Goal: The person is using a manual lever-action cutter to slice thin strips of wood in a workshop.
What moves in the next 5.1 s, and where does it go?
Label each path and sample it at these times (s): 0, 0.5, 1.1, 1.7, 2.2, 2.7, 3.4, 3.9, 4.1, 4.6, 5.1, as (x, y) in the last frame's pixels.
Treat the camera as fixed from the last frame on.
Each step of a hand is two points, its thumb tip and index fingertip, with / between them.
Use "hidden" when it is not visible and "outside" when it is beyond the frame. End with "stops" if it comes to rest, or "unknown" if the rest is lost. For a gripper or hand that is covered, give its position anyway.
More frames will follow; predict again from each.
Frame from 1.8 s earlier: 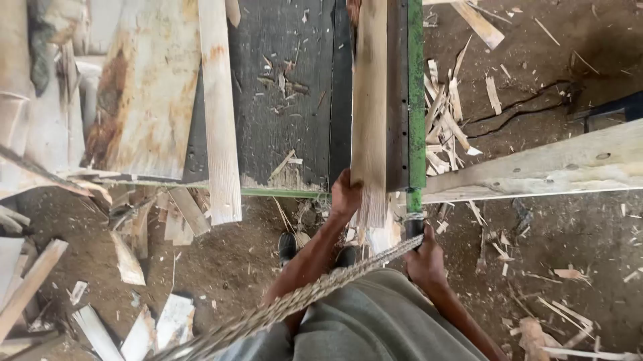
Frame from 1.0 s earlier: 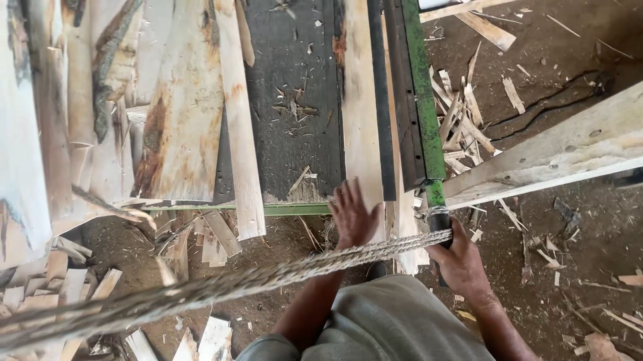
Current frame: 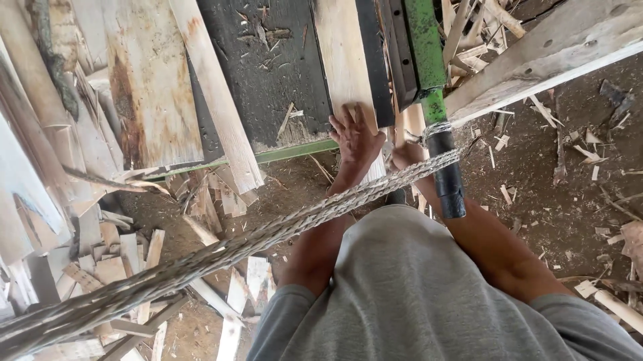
green cutter lever with blade and black handle: (423, 40) (423, 40) outside outside outside outside outside outside outside (391, 16) (392, 24)
long pale wood strip with brown edge stain: (343, 45) (318, 31) (323, 45) (335, 50) (346, 55) (338, 56) (321, 46) (336, 38) (341, 36) (346, 48) (346, 43)
left hand: (383, 133)/(355, 101) (338, 131)/(328, 111) (341, 161)/(331, 144) (361, 171)/(343, 143) (372, 175)/(354, 158) (364, 181)/(346, 164) (340, 155)/(327, 135) (363, 154)/(347, 137) (364, 148)/(351, 130) (366, 145)/(352, 129) (367, 145)/(353, 123)
right hand: (385, 147)/(386, 155) (449, 163)/(434, 163) (420, 179)/(415, 142) (413, 178)/(423, 141) (413, 181)/(421, 140) (418, 183)/(426, 136) (418, 178)/(425, 135) (417, 180)/(425, 138) (417, 177)/(427, 136) (407, 181)/(422, 150) (404, 180)/(423, 155)

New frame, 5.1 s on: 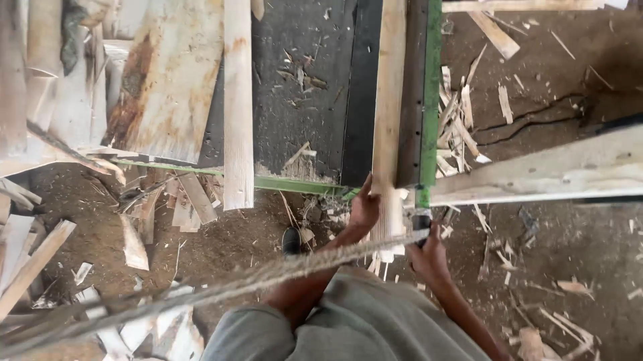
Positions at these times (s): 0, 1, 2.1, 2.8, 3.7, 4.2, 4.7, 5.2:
green cutter lever with blade and black handle: (430, 105) (437, 112) (442, 82) (449, 91) (444, 102) stops
long pale wood strip with brown edge stain: (389, 105) (388, 108) (351, 68) (346, 79) (236, 33) stops
left hand: (376, 197)/(368, 173) (379, 148)/(367, 125) (326, 162)/(347, 161) (325, 172)/(328, 168) (361, 145)/(348, 125) stops
right hand: (408, 240)/(428, 222) (433, 240)/(447, 215) (419, 232)/(434, 218) (429, 234)/(446, 214) (381, 221)/(391, 214) (375, 199)/(382, 197) (387, 200)/(384, 201) (402, 157)/(412, 162)

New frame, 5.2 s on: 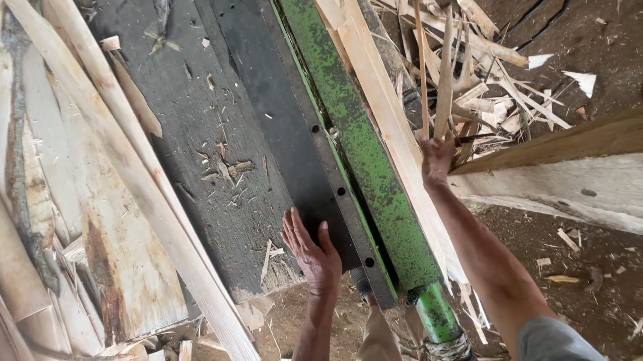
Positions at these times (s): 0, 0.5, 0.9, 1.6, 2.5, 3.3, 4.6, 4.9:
bunch of long pale wood strips: (387, 115) (391, 116) (396, 106) (551, 216) (173, 239) (136, 216) (143, 199) (143, 199)
orange-tinted wood strip: hidden hidden hidden hidden (236, 184) (208, 189) outside outside
pale wood strip with dark marks: hidden hidden hidden hidden hidden hidden (383, 285) (478, 245)
thin forked wood sliver: hidden hidden hidden hidden (421, 256) (363, 215) (233, 249) (233, 249)
left hand: (323, 223)/(293, 209) (327, 223)/(297, 208) (328, 224)/(298, 209) (338, 267)/(298, 234) (273, 307)/(260, 269) (198, 298)/(192, 263) outside/(186, 295) outside/(260, 346)
right hand: (424, 140)/(442, 135) (428, 203)/(445, 195) (429, 213)/(433, 209) (537, 220)/(632, 142) (241, 245)/(260, 233) (138, 84)/(148, 77) outside/(184, 342) (305, 305)/(318, 283)

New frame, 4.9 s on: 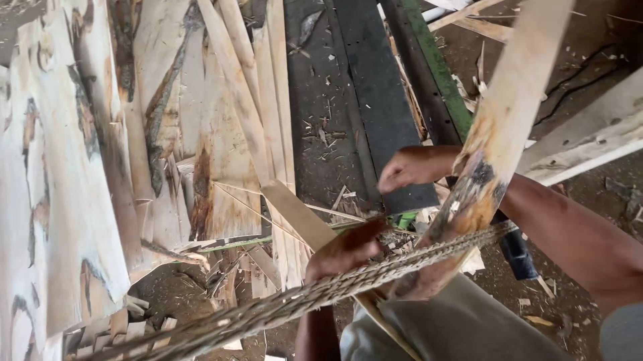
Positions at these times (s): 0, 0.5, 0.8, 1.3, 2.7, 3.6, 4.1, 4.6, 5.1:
green cutter lever with blade and black handle: (440, 80) (440, 80) (440, 80) (440, 80) (440, 80) (440, 80) (440, 80) (440, 80) (501, 73)
orange-tinted wood strip: (316, 236) (339, 224) (360, 226) (280, 213) (299, 146) (302, 143) (347, 144) (335, 184) (352, 149)
pale wood strip with dark marks: (494, 140) (521, 142) (509, 141) (405, 94) (247, 86) (337, 121) (340, 166) (342, 194) (352, 142)
left hand: (367, 223)/(367, 194) (365, 238)/(361, 217) (348, 238)/(348, 227) (239, 218)/(238, 220) (218, 109)/(222, 91) (310, 162)/(311, 179) (350, 176)/(347, 189) (328, 193)/(325, 191) (355, 152)/(350, 148)
right hand: (386, 190)/(388, 190) (425, 150)/(416, 130) (426, 137)/(418, 119) (413, 117)/(404, 109) (307, 101)/(306, 100) (335, 101)/(339, 103) (360, 111)/(360, 108) (555, 163)/(555, 139) (543, 213)/(540, 209)

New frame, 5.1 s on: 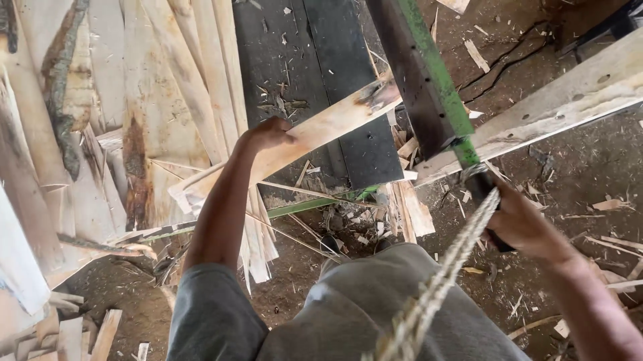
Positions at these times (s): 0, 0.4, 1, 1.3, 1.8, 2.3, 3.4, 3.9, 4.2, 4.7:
green cutter lever with blade and black handle: (432, 65) (418, 81) (446, 71) (443, 79) (413, 95) (403, 108) (383, 96) (388, 83) (393, 85) (408, 134)
orange-tinted wood strip: (291, 143) (307, 135) (287, 119) (272, 127) (350, 189) (300, 160) stops
pale wood strip with dark marks: (291, 135) (303, 129) (312, 86) (289, 96) (251, 148) (251, 148) (217, 160) (214, 165) (233, 170) (233, 170)
left hand: (296, 144)/(291, 139) (317, 134)/(310, 128) (280, 120)/(276, 126) (262, 119)/(259, 129) (351, 229)/(349, 213) (286, 178)/(279, 169) (231, 190)/(228, 186) (245, 192)/(224, 191) (236, 185)/(220, 193) (239, 180)/(218, 183)
right hand: (471, 202)/(469, 197) (461, 216)/(449, 193) (471, 215)/(464, 197) (474, 217)/(471, 198) (438, 213)/(453, 205) (433, 212)/(443, 200) (449, 198)/(451, 194) (461, 181)/(463, 173) (470, 207)/(462, 190) (417, 225)/(408, 217)

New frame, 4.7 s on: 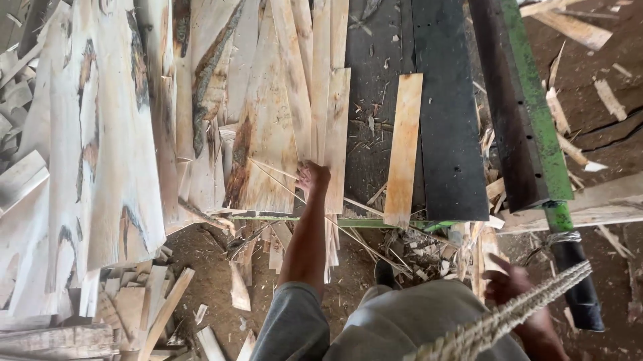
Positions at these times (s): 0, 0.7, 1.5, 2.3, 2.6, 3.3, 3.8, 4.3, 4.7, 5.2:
green cutter lever with blade and black handle: (530, 105) (530, 105) (530, 105) (530, 105) (530, 105) (530, 105) (530, 105) (530, 105) (541, 138) (536, 145)
thin forked wood sliver: (342, 199) (342, 199) (342, 199) (362, 225) (395, 248) (551, 320) stops
long narrow wood strip with split end: (335, 50) (332, 119) (327, 142) (341, 151) (343, 143) (299, 127) (247, 159) (254, 176) (351, 176) (373, 162)
left hand: (328, 167)/(309, 164) (340, 177)/(327, 172) (341, 179)/(335, 174) (353, 189)/(326, 177) (349, 178)/(342, 173) (350, 170)/(344, 157) (299, 178)/(290, 168) (283, 171)/(276, 169) (377, 167)/(374, 164) (407, 167)/(403, 163)
right hand: (491, 265)/(483, 256) (371, 240)/(375, 220) (359, 254)/(372, 224) (404, 280)/(405, 282) (452, 295)/(452, 296) (409, 259)/(419, 231) (437, 232)/(439, 232) (548, 261)/(532, 250) (536, 293)/(539, 251) (544, 288)/(556, 263)

